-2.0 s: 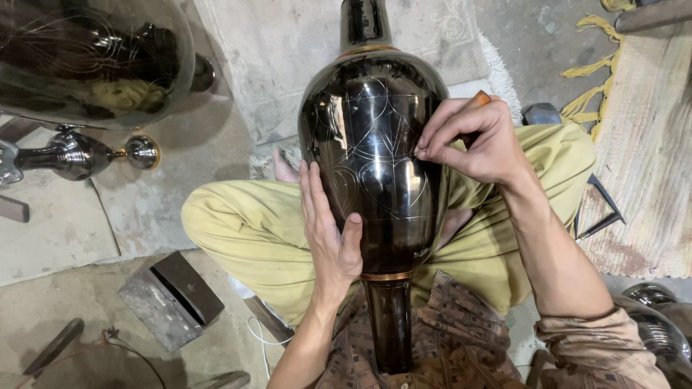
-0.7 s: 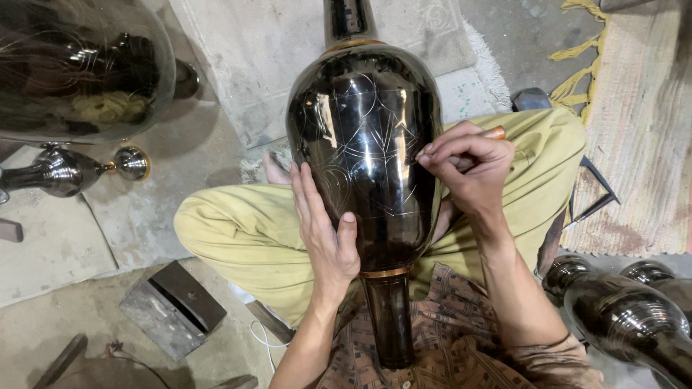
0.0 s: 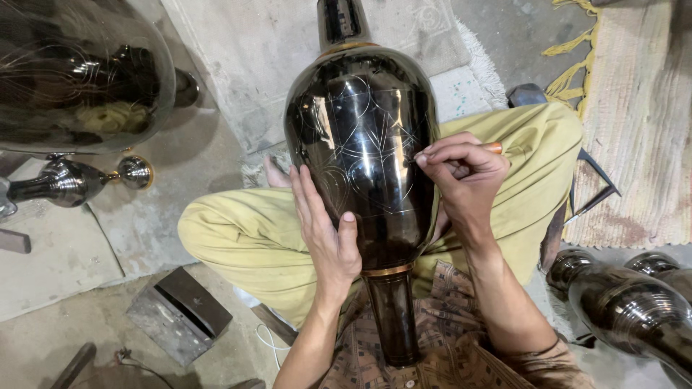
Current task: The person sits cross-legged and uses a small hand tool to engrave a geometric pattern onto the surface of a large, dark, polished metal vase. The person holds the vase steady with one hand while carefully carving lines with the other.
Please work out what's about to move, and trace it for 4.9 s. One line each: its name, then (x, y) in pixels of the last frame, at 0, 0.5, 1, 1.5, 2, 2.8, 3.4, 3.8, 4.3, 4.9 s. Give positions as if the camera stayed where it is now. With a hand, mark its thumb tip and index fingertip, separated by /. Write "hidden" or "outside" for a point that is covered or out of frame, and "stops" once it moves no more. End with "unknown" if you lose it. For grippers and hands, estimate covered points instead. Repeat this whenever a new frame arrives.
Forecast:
orange-handled engraving tool: (458, 155) (459, 156) (460, 166) (460, 171) (459, 178) (457, 191) (456, 194) (455, 197) stops
right hand: (423, 157)/(430, 159) (423, 157)/(431, 158) (427, 161)/(434, 165) (428, 164)/(434, 168) (427, 171)/(434, 173) (422, 181)/(429, 188) (424, 181)/(430, 189) (420, 187)/(427, 195) stops

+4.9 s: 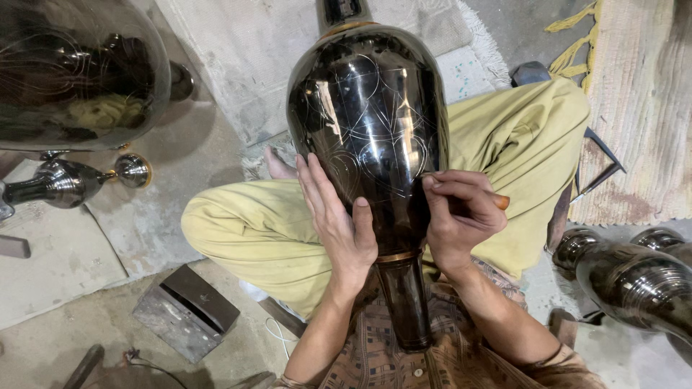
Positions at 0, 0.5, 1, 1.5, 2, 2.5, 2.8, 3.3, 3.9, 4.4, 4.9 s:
large dark engraved metal vase: (371, 140) (369, 142) (370, 142) (366, 147) (357, 155) (362, 152) (364, 153) (359, 149) stops
orange-handled engraving tool: (464, 189) (461, 194) (457, 201) (453, 199) (474, 152) (478, 169) (478, 165) (438, 149) (436, 153) stops
left hand: (363, 192)/(308, 156) (361, 194)/(306, 157) (362, 195)/(307, 158) (358, 199)/(305, 161) (349, 203)/(296, 164) stops
right hand: (427, 177)/(433, 187) (422, 183)/(430, 192) (420, 190)/(422, 201) (416, 192)/(421, 201) (443, 157)/(449, 152) (451, 172)/(455, 167) (446, 168)/(454, 159) (402, 146)/(407, 137) (399, 148)/(402, 149) (397, 150)/(398, 151) (396, 153)/(398, 154)

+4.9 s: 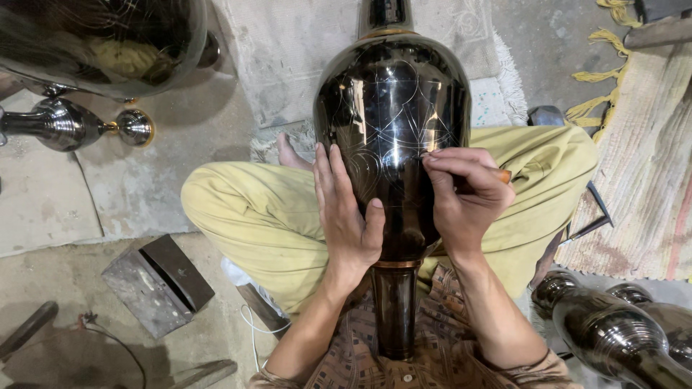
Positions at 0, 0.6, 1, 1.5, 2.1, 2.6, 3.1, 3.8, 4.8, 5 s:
right hand: (427, 161)/(431, 161) (427, 167)/(425, 170) (427, 159)/(432, 160) (428, 160)/(431, 165) (427, 164)/(428, 167) (424, 170)/(428, 174) (428, 172)/(430, 181) (429, 177)/(433, 184) (435, 190)/(439, 198) (439, 165)/(445, 160)

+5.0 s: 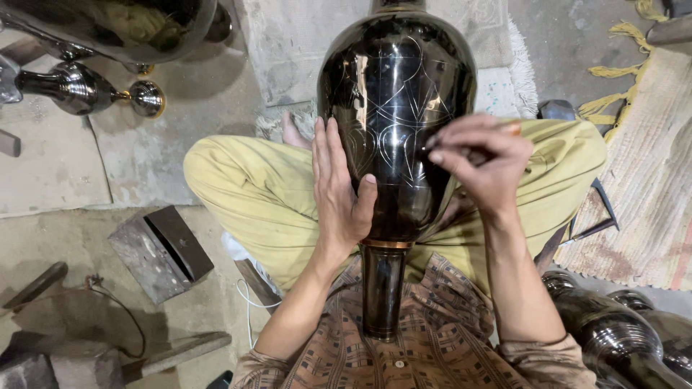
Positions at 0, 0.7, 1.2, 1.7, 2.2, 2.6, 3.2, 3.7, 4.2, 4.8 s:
orange-handled engraving tool: (470, 139) (472, 111) (477, 113) (479, 122) (483, 136) (483, 143) (482, 154) (481, 161) (476, 171) (471, 176)
right hand: (436, 148)/(443, 143) (432, 122)/(435, 126) (435, 122)/(439, 129) (438, 130)/(445, 134) (442, 136)/(451, 141) (442, 138)/(452, 145) (444, 145)/(452, 154) (441, 151)/(450, 161) (437, 162)/(443, 171) (433, 166)/(438, 177)

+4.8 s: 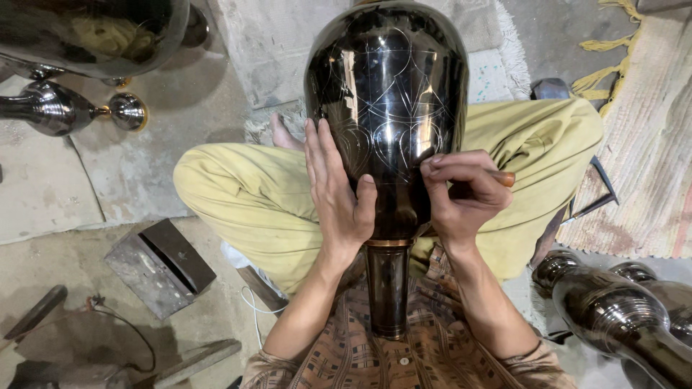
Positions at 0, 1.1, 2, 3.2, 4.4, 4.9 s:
orange-handled engraving tool: (467, 171) (468, 135) (462, 145) (461, 142) (461, 145) (464, 151)
right hand: (427, 162)/(433, 173) (428, 133)/(434, 131) (422, 136)/(428, 138) (421, 141)/(424, 144) (425, 150)/(424, 156) (429, 156)/(429, 163)

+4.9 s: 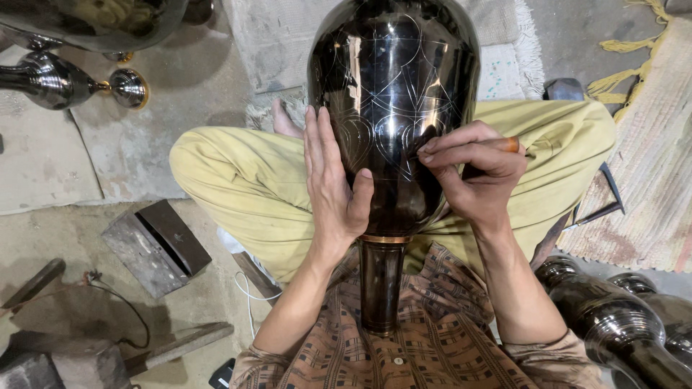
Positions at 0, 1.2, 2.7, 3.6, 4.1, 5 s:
orange-handled engraving tool: (468, 149) (473, 93) (484, 126) (483, 130) (480, 146) (472, 160)
right hand: (432, 153)/(431, 160) (432, 114)/(436, 114) (440, 124)/(446, 128) (441, 125)/(447, 127) (436, 137)/(444, 143) (431, 147)/(438, 155)

